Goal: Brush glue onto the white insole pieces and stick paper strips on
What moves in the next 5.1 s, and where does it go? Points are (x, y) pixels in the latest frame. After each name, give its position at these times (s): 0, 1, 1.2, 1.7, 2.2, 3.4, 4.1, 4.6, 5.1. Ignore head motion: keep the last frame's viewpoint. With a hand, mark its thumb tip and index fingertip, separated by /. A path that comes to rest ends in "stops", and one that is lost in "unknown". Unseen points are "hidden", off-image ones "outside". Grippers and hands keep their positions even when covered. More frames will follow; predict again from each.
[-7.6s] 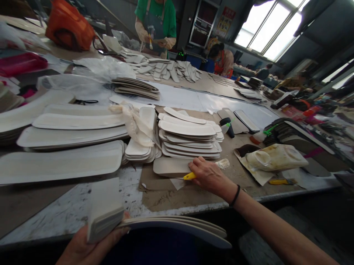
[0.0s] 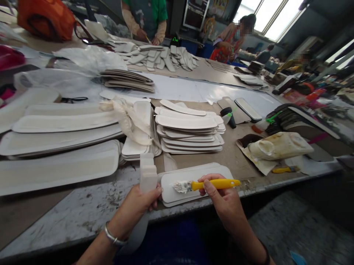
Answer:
yellow-handled glue brush: (206, 185) (249, 185) (257, 186) (216, 204) (208, 195) (253, 190) (256, 204) (199, 205) (209, 221)
bundle of paper strips: (148, 180) (146, 181) (146, 181) (147, 181) (146, 182) (144, 182) (136, 188) (153, 207) (186, 236)
left hand: (165, 187)/(162, 194) (165, 189)/(158, 197) (166, 190)/(157, 199) (163, 189)/(160, 195) (163, 190)/(161, 195) (163, 191)/(153, 206) (156, 187)/(155, 201) (176, 216)/(179, 221) outside
right hand: (204, 181)/(201, 182) (246, 182)/(242, 182) (252, 182)/(248, 181) (212, 204)/(208, 198) (205, 194)/(202, 192) (249, 188)/(245, 184) (246, 195)/(238, 193) (190, 196)/(183, 198) (180, 226)/(187, 231)

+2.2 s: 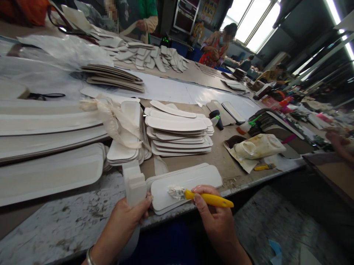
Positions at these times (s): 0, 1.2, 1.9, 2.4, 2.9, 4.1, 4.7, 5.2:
yellow-handled glue brush: (199, 197) (240, 189) (243, 203) (191, 209) (201, 225) (225, 188) (169, 183) (168, 186)
bundle of paper strips: (135, 188) (133, 188) (124, 196) (143, 216) (178, 243) (127, 209) (137, 192) (144, 191)
translucent paper strip: hidden hidden hidden hidden hidden (219, 220) (191, 204) (192, 203)
left hand: (154, 195)/(151, 200) (154, 196)/(143, 213) (146, 193)/(144, 208) (168, 223)/(170, 228) outside (150, 207)/(143, 205) (157, 196)/(151, 198) (156, 195)/(150, 199)
right hand: (197, 197)/(193, 195) (236, 188)/(233, 184) (234, 195)/(226, 193) (182, 201)/(175, 203) (173, 235)/(179, 238) (210, 198)/(218, 203) (166, 189)/(170, 190) (164, 191)/(168, 190)

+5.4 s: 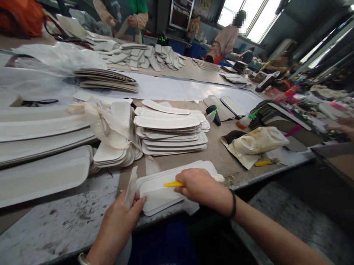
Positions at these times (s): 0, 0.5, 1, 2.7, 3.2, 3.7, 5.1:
yellow-handled glue brush: (180, 184) (219, 174) (214, 172) (226, 188) (228, 196) (227, 200) (220, 135)
bundle of paper strips: (131, 191) (130, 192) (128, 191) (106, 206) (100, 211) (110, 207) (106, 196)
white insole piece: (178, 187) (178, 187) (178, 187) (171, 190) (171, 198) (169, 191) (164, 119)
translucent paper strip: (178, 195) (176, 189) (173, 189) (171, 191) (171, 197) (169, 192) (164, 119)
left hand: (144, 196)/(138, 201) (148, 195)/(138, 198) (147, 196)/(137, 199) (135, 200)/(132, 198) (130, 204)/(131, 195) (123, 195)/(125, 218) (133, 191)/(130, 195)
right hand: (178, 188)/(182, 187) (215, 171)/(212, 173) (212, 169)/(208, 171) (209, 175)/(210, 180) (211, 181)/(213, 185) (215, 178)/(217, 188) (210, 116)/(208, 127)

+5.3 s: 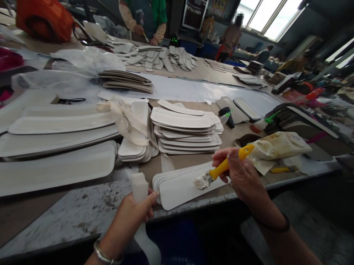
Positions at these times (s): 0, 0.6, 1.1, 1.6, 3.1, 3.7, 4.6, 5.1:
yellow-handled glue brush: (223, 166) (197, 190) (237, 183) (238, 194) (204, 201) (269, 194) (202, 218) (223, 217)
bundle of paper strips: (139, 193) (151, 191) (150, 190) (149, 192) (147, 194) (139, 194) (158, 223) (157, 227)
translucent paper strip: hidden hidden hidden hidden hidden hidden (176, 218) (198, 231)
left hand: (160, 191)/(156, 198) (162, 197)/(157, 199) (163, 197)/(155, 199) (163, 198)/(157, 199) (162, 199)/(158, 202) (156, 198)/(153, 199) (182, 222)/(182, 232) (177, 231)/(174, 240)
right hand: (236, 145)/(218, 155) (193, 184)/(195, 186) (231, 178)/(231, 181) (230, 192)/(226, 187) (203, 195)/(200, 198) (255, 187)/(251, 186) (183, 203)/(188, 207) (214, 196)/(211, 196)

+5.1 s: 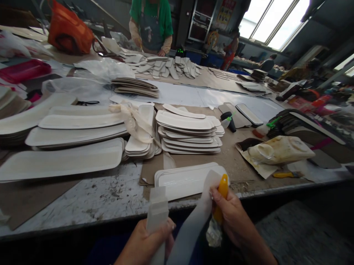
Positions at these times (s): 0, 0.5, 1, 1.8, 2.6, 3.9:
yellow-handled glue brush: (219, 208) (186, 183) (176, 178) (172, 180) (217, 179) (241, 178)
bundle of paper strips: (157, 215) (150, 184) (149, 182) (152, 178) stops
translucent paper strip: (195, 219) (194, 207) (193, 201) (193, 200) (190, 186) (188, 185)
left hand: (175, 219)/(173, 229) (164, 187)/(159, 190) (160, 186)/(157, 193) (162, 184)/(160, 189) (164, 184)/(157, 193) (167, 184)/(158, 197)
right hand: (211, 188)/(208, 190) (182, 187)/(187, 191) (172, 183)/(176, 185) (171, 183)/(174, 183) (211, 182)/(213, 184) (232, 173)/(235, 178)

